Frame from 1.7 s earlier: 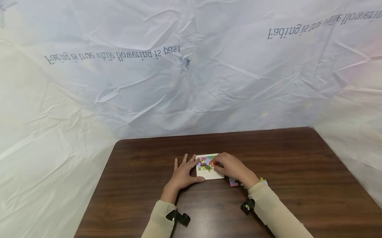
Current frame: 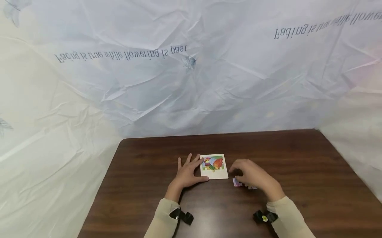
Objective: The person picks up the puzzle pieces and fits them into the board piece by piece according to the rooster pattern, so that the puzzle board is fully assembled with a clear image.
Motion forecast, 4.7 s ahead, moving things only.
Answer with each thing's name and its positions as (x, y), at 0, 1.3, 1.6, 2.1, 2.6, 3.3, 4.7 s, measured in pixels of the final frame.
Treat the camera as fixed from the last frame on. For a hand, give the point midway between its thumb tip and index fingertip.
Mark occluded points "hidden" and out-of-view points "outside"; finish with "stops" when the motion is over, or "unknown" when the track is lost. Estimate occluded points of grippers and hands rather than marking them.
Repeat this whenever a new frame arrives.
pink and purple corner puzzle piece: (238, 182) (227, 178) (216, 174) (210, 172) stops
right hand: (234, 178) (227, 181) (216, 177) (211, 175) (210, 175) (208, 175) (252, 189)

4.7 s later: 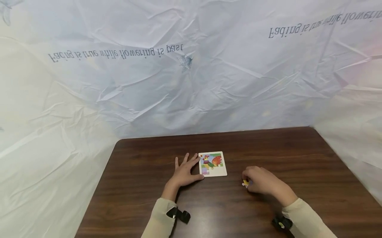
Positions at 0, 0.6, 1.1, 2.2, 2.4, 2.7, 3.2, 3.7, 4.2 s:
yellow and lavender puzzle piece: (245, 183) (237, 177) (222, 172) (211, 170) (211, 170) (211, 171) (214, 169) stops
right hand: (249, 187) (238, 180) (223, 174) (210, 175) (210, 174) (211, 172) (246, 172) (260, 183) (264, 187)

